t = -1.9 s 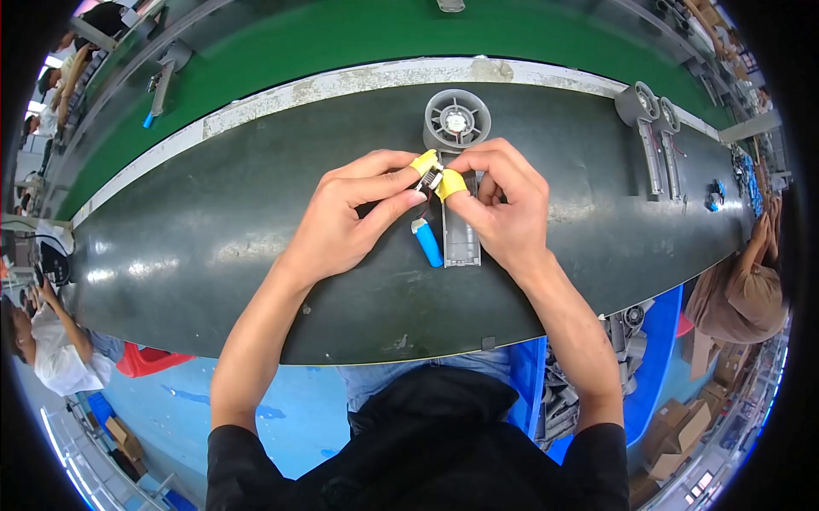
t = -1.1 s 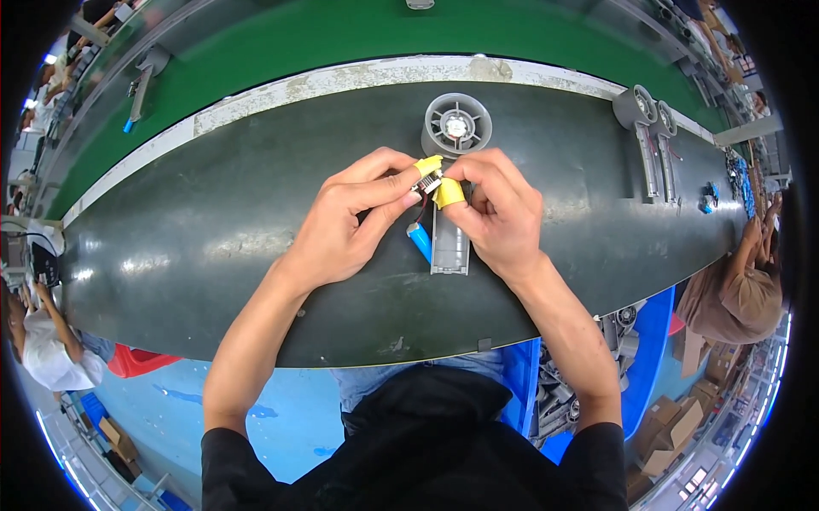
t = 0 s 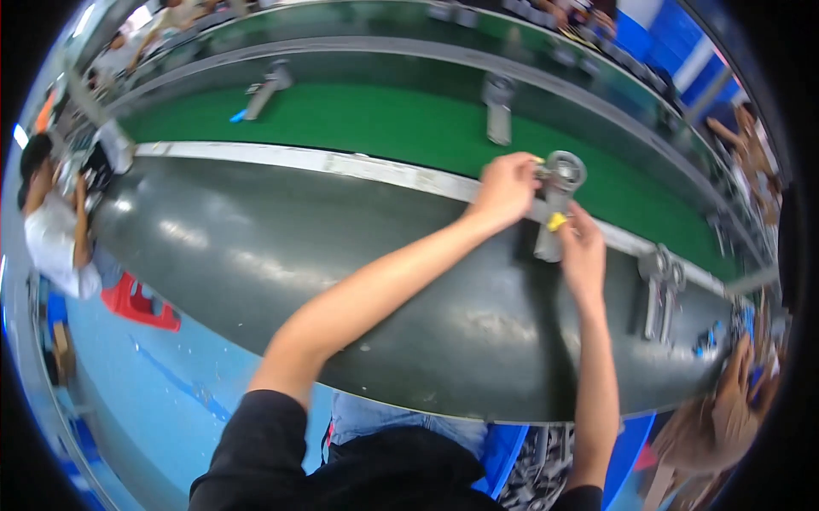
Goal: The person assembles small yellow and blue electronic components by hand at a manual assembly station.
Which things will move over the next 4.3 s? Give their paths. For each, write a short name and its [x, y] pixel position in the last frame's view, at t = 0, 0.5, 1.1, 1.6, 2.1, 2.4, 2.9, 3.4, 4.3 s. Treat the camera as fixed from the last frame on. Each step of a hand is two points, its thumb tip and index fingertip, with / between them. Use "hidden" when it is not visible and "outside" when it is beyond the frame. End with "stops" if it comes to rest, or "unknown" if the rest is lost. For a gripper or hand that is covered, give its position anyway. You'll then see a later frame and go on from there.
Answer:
gray fan housing: [558, 201] [546, 139] stops
gray fan housing: [498, 106] [486, 96] [484, 241] [465, 272] [489, 267] [504, 272] [510, 279] [522, 290] [522, 290]
blue battery with wired circuit board: [539, 174] [509, 147] stops
blue battery with wired circuit board: hidden hidden [714, 336] [705, 336] [657, 376] [589, 347] [604, 347] [534, 332] [471, 316]
blue battery with wired circuit board: hidden hidden [724, 326] [715, 330] [673, 361] [589, 308] stops
blue battery with wired circuit board: hidden hidden [702, 347] [668, 352] [618, 357] [579, 359] [585, 371] stops
left hand: [532, 163]/[538, 165] [494, 123]/[458, 89] [471, 281]/[465, 217] [456, 300]/[443, 249] [481, 303]/[467, 245] [498, 309]/[485, 252] [508, 303]/[493, 256] [522, 327]/[545, 298] [505, 279]/[499, 275]
right hand: [561, 222]/[566, 202] [580, 180]/[590, 163] [664, 349]/[674, 343] [699, 328]/[719, 329] [644, 378]/[658, 370] [570, 349]/[590, 329] [611, 340]/[618, 320] [527, 333]/[538, 300] [519, 300]/[521, 281]

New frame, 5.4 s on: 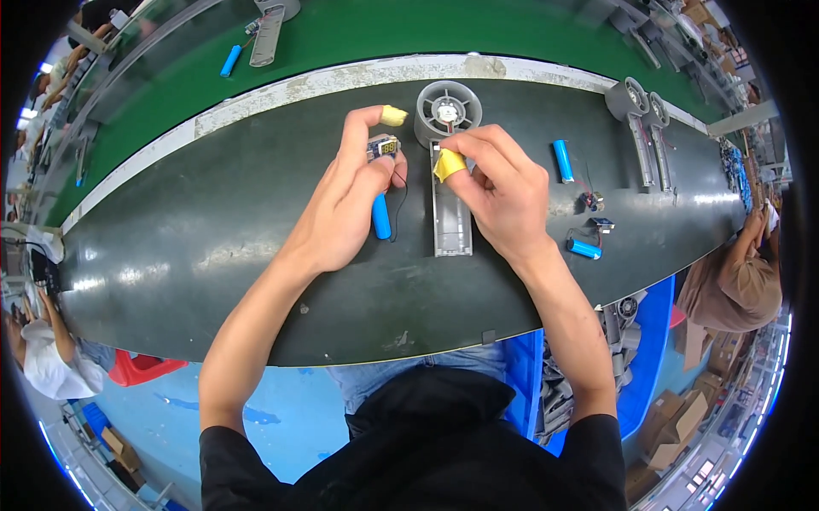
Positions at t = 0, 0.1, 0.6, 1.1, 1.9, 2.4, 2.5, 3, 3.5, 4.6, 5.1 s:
gray fan housing: [449, 160] [445, 163] [449, 159] [450, 161] [448, 164] [448, 165] [446, 166] [443, 173] [452, 168] [279, 14] [279, 14]
blue battery with wired circuit board: [381, 204] [384, 211] [410, 210] [417, 205] [420, 215] [418, 217] [416, 217] [415, 217] [411, 201] [245, 53] [245, 53]
left hand: [395, 156]/[402, 133] [396, 164]/[395, 128] [417, 193]/[420, 155] [408, 189]/[425, 159] [410, 192]/[423, 163] [401, 189]/[421, 162] [400, 189]/[420, 165] [396, 186]/[422, 162] [399, 161]/[416, 137] [455, 70]/[455, 60] [562, 16]/[554, 36]
right hand: [453, 166]/[449, 146] [447, 169]/[444, 150] [450, 171]/[444, 150] [448, 173]/[447, 153] [449, 179]/[452, 160] [446, 177]/[450, 161] [445, 177]/[449, 162] [442, 177]/[445, 161] [452, 209]/[475, 162] [661, 188]/[651, 176] [575, 206]/[586, 182]

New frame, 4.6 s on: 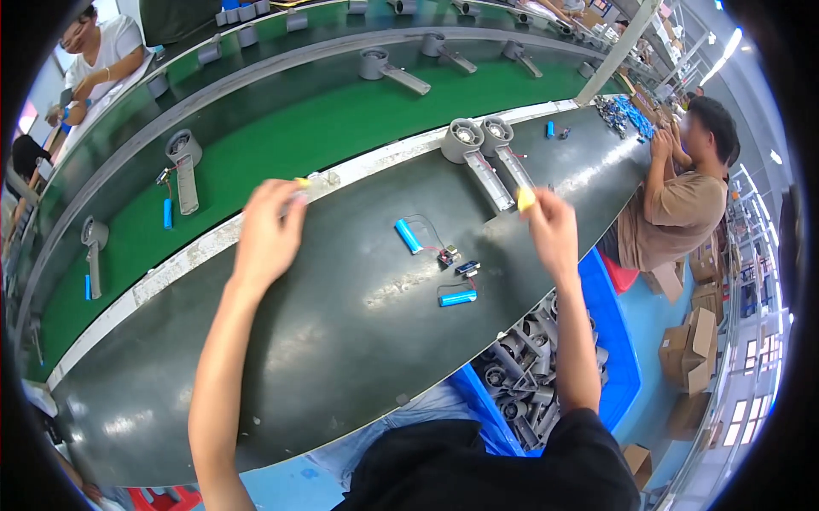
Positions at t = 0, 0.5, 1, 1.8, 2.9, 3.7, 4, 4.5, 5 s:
gray fan housing: [390, 72] [390, 72] [366, 85] [297, 323] [297, 323] [305, 313] [307, 314] stops
blue battery with wired circuit board: [411, 238] [418, 235] [450, 238] [340, 380] [267, 364] [284, 321] [287, 322] [289, 330] [288, 337]
left hand: [300, 199]/[300, 188] [391, 88]/[392, 108] [359, 107]/[361, 117] [284, 372]/[265, 341] [282, 306]/[287, 300] [287, 332]/[278, 314] [290, 334]/[280, 316] [289, 339]/[282, 318] [287, 344]/[283, 327]
right hand: [526, 201]/[513, 195] [448, 260]/[451, 235] [466, 246]/[463, 223] [355, 360]/[354, 301] [306, 317]/[296, 302] [307, 314]/[297, 305] [309, 314]/[300, 306] [312, 321]/[303, 313] [309, 319]/[302, 315]

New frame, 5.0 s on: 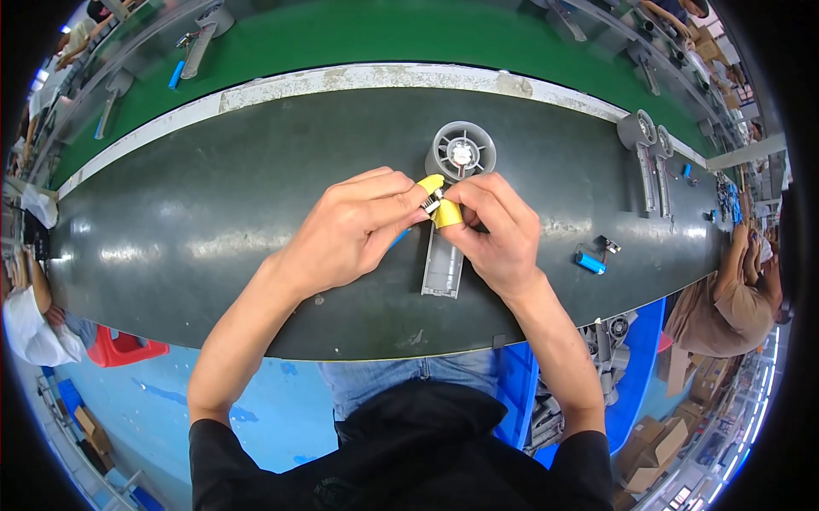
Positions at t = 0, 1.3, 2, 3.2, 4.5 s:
gray fan housing: [452, 204] [378, 8] [328, 2] stops
gray fan housing: [563, 15] [563, 15] outside [474, 207] [474, 207]
blue battery with wired circuit board: [422, 212] hidden [278, 34] stops
blue battery with wired circuit board: [591, 261] [591, 261] [578, 279] [402, 265] [387, 196]
left hand: [417, 220]/[426, 197] outside [503, 25]/[504, 38] [420, 239]/[429, 201] [433, 207]/[439, 196]
right hand: [448, 205]/[453, 195] [569, 97]/[560, 87] [594, 273]/[597, 254] [533, 226]/[524, 197] [461, 215]/[458, 198]

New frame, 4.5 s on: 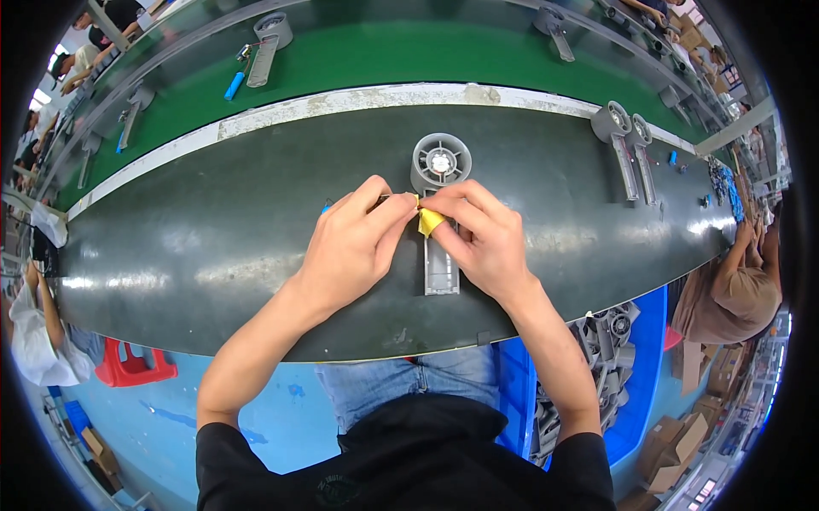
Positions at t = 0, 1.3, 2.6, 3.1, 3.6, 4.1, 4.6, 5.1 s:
gray fan housing: [442, 208] [446, 203] [448, 210] [447, 213] [448, 209] [388, 66] [334, 23] [267, 52]
gray fan housing: [554, 33] [554, 33] [554, 33] [554, 33] [554, 33] [554, 33] [554, 33] outside
blue battery with wired circuit board: [358, 204] [400, 229] [420, 233] [417, 239] [411, 235] [350, 98] [289, 81] [232, 89]
left hand: [405, 214]/[408, 202] [414, 226]/[414, 203] [415, 227]/[423, 206] [408, 227]/[419, 206] [408, 223]/[420, 204] [343, 59]/[347, 58] [378, 8]/[368, 3] [391, 19]/[378, 4]
right hand: [434, 220]/[427, 204] [438, 216]/[441, 199] [446, 222]/[446, 204] [442, 219]/[444, 204] [445, 217]/[446, 198] [391, 81]/[402, 55] [533, 67]/[535, 58] [704, 199]/[719, 216]

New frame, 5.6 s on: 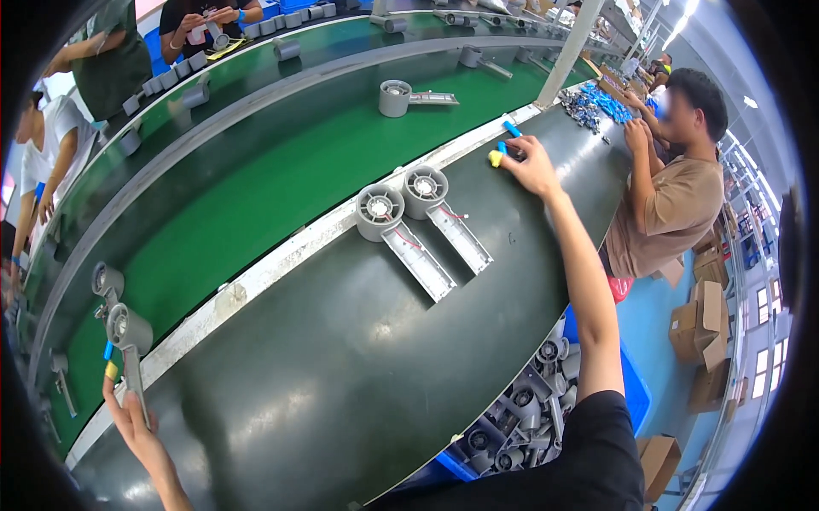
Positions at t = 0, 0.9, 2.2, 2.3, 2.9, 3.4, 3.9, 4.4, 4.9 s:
gray fan housing: [131, 358] [250, 455] stops
blue battery with wired circuit board: [504, 149] [375, 402] [211, 476] [213, 472] [226, 449] [222, 445] [218, 442] [243, 449] [247, 450]
blue battery with wired circuit board: [512, 130] [332, 390] [348, 353] stops
blue battery with wired circuit board: [514, 153] [338, 438] [401, 411] stops
left hand: [127, 391]/[110, 372] [280, 476]/[231, 440] [210, 478]/[196, 455] [231, 473]/[224, 456] [236, 449]/[231, 438] [248, 456]/[240, 451] [229, 442]/[238, 433] [242, 456]/[232, 442] [251, 460]/[238, 449]
right hand: [507, 151]/[511, 142] [374, 408]/[363, 384] [303, 437]/[280, 422] [307, 438]/[282, 424] [273, 443]/[258, 437] [274, 443]/[260, 440] [256, 434]/[244, 434] [260, 439]/[246, 435] [266, 441]/[250, 441]

